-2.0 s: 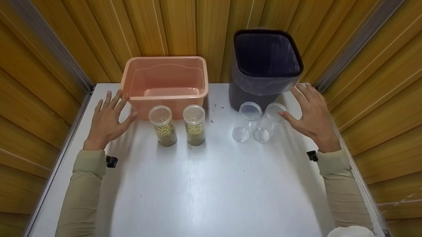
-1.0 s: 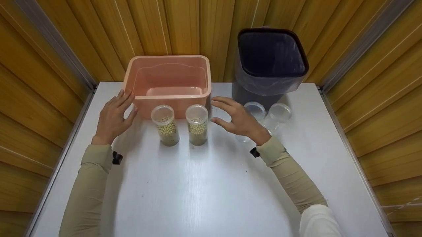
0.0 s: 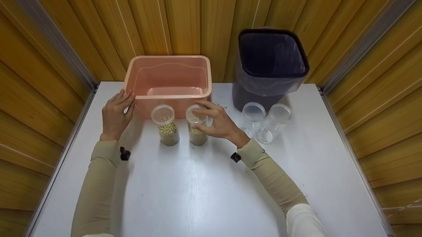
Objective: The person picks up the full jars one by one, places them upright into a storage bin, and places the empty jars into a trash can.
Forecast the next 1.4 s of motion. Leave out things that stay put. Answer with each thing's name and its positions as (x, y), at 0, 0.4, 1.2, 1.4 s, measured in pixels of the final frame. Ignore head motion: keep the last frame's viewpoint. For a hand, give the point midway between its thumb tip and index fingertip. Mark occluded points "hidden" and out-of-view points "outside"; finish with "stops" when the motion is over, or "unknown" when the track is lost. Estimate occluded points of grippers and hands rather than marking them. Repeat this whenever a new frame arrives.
clear jar of soybeans: (198, 125) (198, 125) (193, 103) (192, 95)
right hand: (196, 120) (196, 120) (189, 93) (187, 82)

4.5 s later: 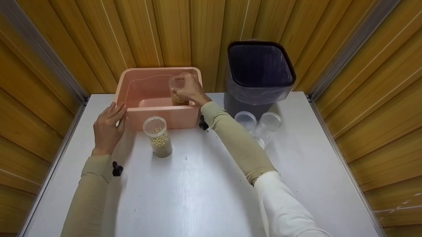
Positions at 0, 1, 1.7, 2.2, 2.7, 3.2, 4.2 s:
right hand: (176, 86) (178, 86) (173, 96) (166, 115) (159, 128) (157, 132) (155, 130)

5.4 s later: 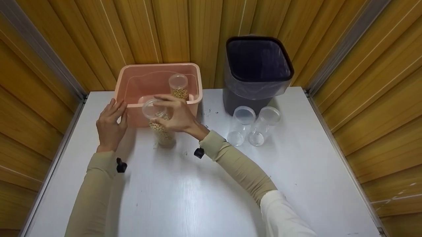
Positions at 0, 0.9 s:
clear jar of soybeans: (160, 124) (148, 101)
right hand: (155, 114) (143, 88)

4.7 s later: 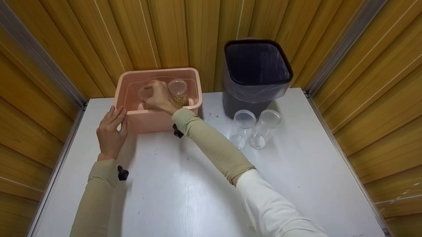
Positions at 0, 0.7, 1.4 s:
right hand: (146, 96) (149, 93) (165, 88)

